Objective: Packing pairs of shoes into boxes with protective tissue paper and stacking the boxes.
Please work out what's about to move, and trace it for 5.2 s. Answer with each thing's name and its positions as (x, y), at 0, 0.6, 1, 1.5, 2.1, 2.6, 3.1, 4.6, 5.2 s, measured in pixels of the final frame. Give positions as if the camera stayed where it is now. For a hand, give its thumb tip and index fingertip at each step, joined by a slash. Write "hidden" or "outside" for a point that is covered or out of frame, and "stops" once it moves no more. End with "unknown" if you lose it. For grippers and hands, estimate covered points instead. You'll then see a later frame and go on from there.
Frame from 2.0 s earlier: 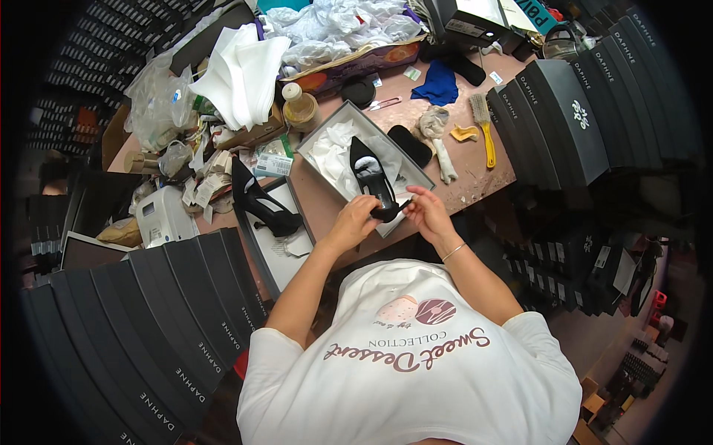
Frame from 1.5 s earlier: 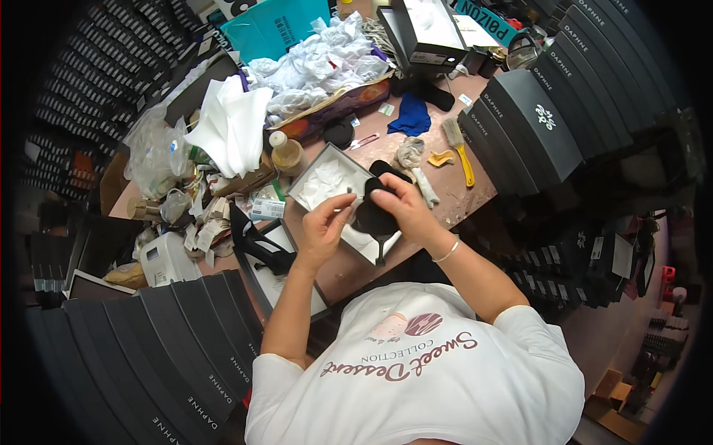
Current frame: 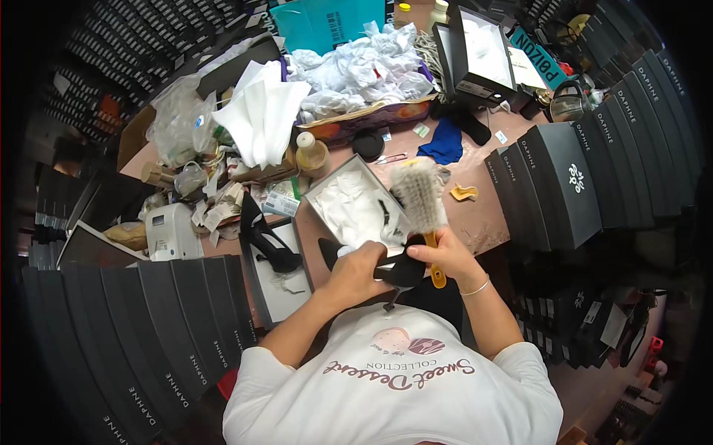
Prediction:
black high-heeled shoe: (390, 268) (372, 320) (372, 291) (345, 284) (321, 295) (304, 299) (315, 291) (357, 223) (357, 223)
black high-heeled shoe: (265, 238) (265, 238) (265, 238) (265, 238) (265, 238) (265, 238) (265, 238) (299, 268) (372, 299)
yellow-handled brush: (426, 217) (391, 252) (390, 232) (457, 221) (395, 220) (386, 227) (379, 224) (317, 242) (380, 243)
left hand: (391, 285)/(384, 251) (385, 330)/(366, 252) (374, 313)/(379, 293) (347, 300)/(346, 279) (333, 315)/(347, 306) (294, 300)/(311, 313) (317, 289)/(333, 297) (294, 272)/(294, 263) (361, 333)/(346, 270)
right hand: (409, 254)/(407, 240) (387, 303)/(367, 271) (390, 255)/(383, 250) (430, 259)/(415, 244) (412, 248)/(406, 223) (393, 250)/(385, 226) (399, 248)/(391, 228) (347, 282)/(344, 238) (375, 258)/(362, 259)

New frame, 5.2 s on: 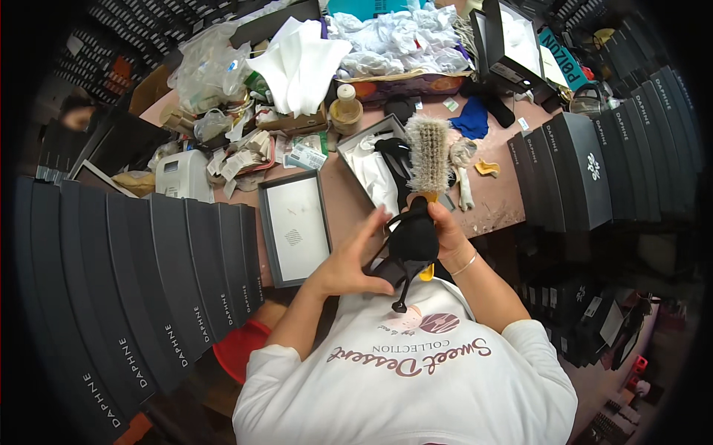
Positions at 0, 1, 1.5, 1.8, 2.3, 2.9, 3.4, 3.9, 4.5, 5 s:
black high-heeled shoe: (409, 247) (373, 221) (366, 213) (363, 213) (348, 209) (334, 210) (355, 212) (364, 220) (386, 250) (382, 257)
yellow-handled brush: (429, 184) (414, 193) (491, 170) (504, 162) (500, 177) stops
left hand: (394, 282)/(384, 215) (384, 243)/(384, 223) (348, 185)/(370, 184) (345, 192)/(362, 185) (351, 240)/(348, 208) (338, 217)/(333, 205) (345, 206)/(363, 207) (362, 210)/(380, 217) (346, 243)/(353, 227) (375, 276)/(380, 273)
right hand: (419, 201)/(403, 204) (431, 216)/(427, 190) (492, 188)/(495, 176) (485, 180)/(492, 164) (379, 250)/(374, 218) (404, 253)/(400, 223) (390, 259)/(380, 224) (395, 266)/(397, 254) (393, 259)/(403, 251) (389, 273)/(400, 266)

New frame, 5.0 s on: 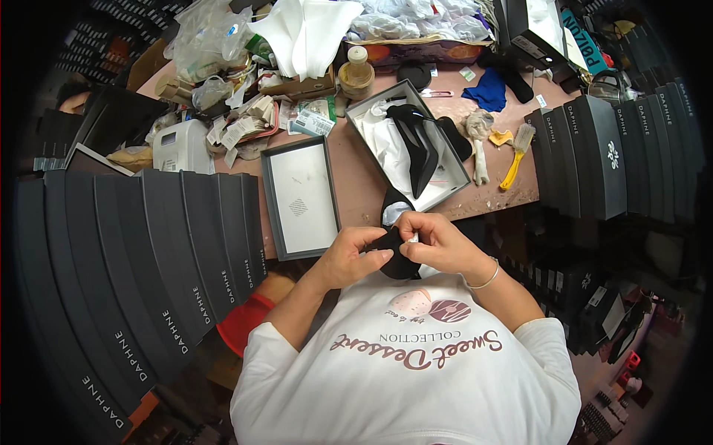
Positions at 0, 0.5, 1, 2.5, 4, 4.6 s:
black high-heeled shoe: (398, 236) (394, 235) (393, 211) (461, 164) (394, 211) (421, 203)
white tissue shoe bag: hidden hidden hidden (349, 169) (346, 139) (370, 139)
left hand: (388, 254)/(393, 251) (399, 258)/(396, 248) (418, 262)/(409, 243) (279, 151)/(274, 152) (318, 135)/(315, 140) (361, 168)/(356, 179)
right hand: (404, 251)/(415, 244) (412, 246)/(422, 243) (412, 274)/(408, 222) (485, 202)/(478, 178) (455, 217)/(421, 205) (475, 204)/(447, 205)

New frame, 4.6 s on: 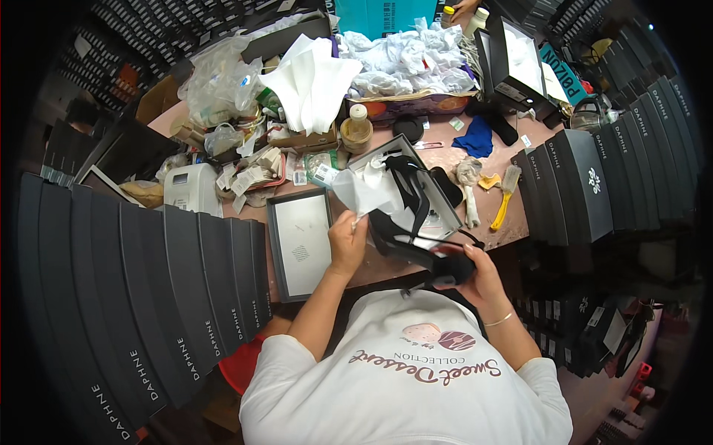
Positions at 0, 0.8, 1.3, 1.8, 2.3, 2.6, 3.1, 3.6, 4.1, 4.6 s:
black high-heeled shoe: (418, 247) (413, 231) (409, 248) (428, 252) (446, 237) (439, 250) (448, 239) (438, 218) (299, 236) (307, 238)
white tissue shoe bag: (370, 191) (373, 181) (416, 195) (424, 196) (420, 200) (422, 211) (423, 204) (433, 208) (297, 229) (301, 233)
left hand: (363, 217)/(358, 228) (356, 217)/(358, 209) (357, 222)/(360, 213) (373, 227)/(394, 198) (393, 202)/(392, 201) (395, 202)/(393, 205) (422, 243)/(420, 234) (433, 275)/(442, 263) (303, 273)/(301, 265) (391, 218)/(386, 207)
right hand: (465, 244)/(441, 247) (468, 225)/(442, 225) (443, 234)/(428, 239) (458, 245)/(442, 249) (487, 233)/(466, 235) (479, 237)/(458, 243) (482, 233)/(459, 231) (436, 238)/(431, 227) (341, 246)/(340, 229) (403, 209)/(409, 187)

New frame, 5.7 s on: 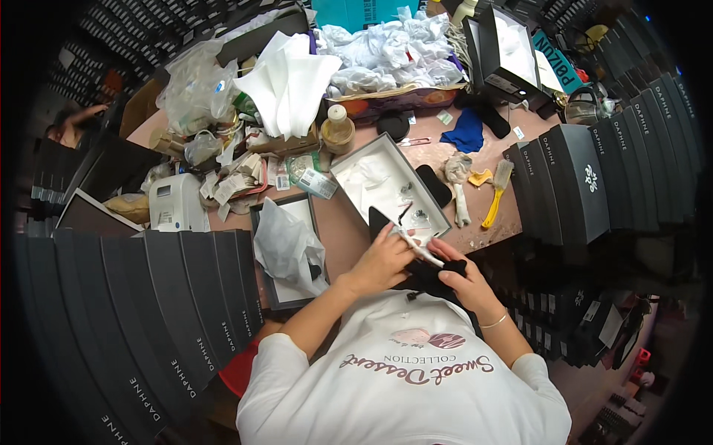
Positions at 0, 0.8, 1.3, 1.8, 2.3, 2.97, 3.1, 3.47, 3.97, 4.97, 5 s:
black high-heeled shoe: (421, 261) (482, 232) (435, 280) (421, 242) (454, 237) (484, 260) (468, 254) (469, 256) (490, 247) (482, 195) (482, 195)
white tissue shoe bag: (373, 184) (401, 155) (413, 212) (363, 236) (381, 233) (444, 216) (441, 214) (446, 211) (483, 231) (482, 193) (482, 193)
left hand: (407, 269)/(416, 245) (376, 160)/(369, 159) (354, 202)/(357, 203) (317, 250)/(313, 243) (354, 235)/(351, 230) (417, 230)/(423, 215) (415, 214)/(419, 204) (439, 236)/(447, 216) (471, 304)/(492, 295) (290, 270)/(286, 262) (285, 273)/(281, 264)
right hand: (444, 275)/(435, 246) (544, 266)/(507, 258) (484, 286)/(460, 274) (441, 235)/(436, 238) (501, 241)/(473, 238) (526, 268)/(502, 258) (523, 271)/(498, 265) (517, 270)/(492, 262) (517, 259)/(502, 238) (308, 246)/(285, 217) (306, 241)/(286, 217)

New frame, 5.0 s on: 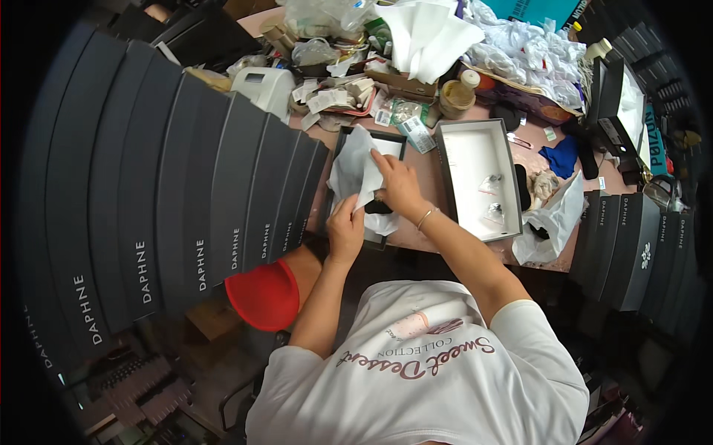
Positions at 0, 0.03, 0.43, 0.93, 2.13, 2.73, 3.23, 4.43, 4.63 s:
black high-heeled shoe: (548, 225) (548, 225) (548, 225) (548, 225) (548, 225) (548, 225) (548, 225) (482, 193) (473, 238)
black high-heeled shoe: (359, 181) (359, 181) (359, 181) (375, 189) (542, 257) (562, 242) (448, 217) (471, 165) (471, 165)
white tissue shoe bag: (356, 176) (354, 176) (373, 191) (376, 192) (545, 254) (562, 239) (447, 215) (471, 165) (471, 165)
white tissue shoe bag: (553, 220) (553, 220) (553, 220) (553, 220) (553, 220) (553, 220) (553, 220) (482, 202) (476, 237)
small clear packets of shoe ornaments: (492, 198) (492, 198) (492, 198) (492, 198) (492, 198) (489, 186) (485, 167) (485, 183) (485, 186)
left hand: (359, 204)/(357, 195) (353, 204)/(353, 194) (340, 215)/(341, 199) (351, 225)/(354, 210) (496, 255)/(508, 226) (481, 201)/(485, 193) (481, 173)/(481, 166) (487, 228)/(491, 205) (467, 217)/(477, 183)
right hand: (382, 189)/(375, 151) (383, 183)/(375, 152) (400, 194)/(393, 172) (405, 221)/(379, 193) (549, 265)/(541, 250) (559, 254)/(552, 241) (460, 223)/(466, 203) (512, 280)/(504, 271) (530, 276)/(531, 241)

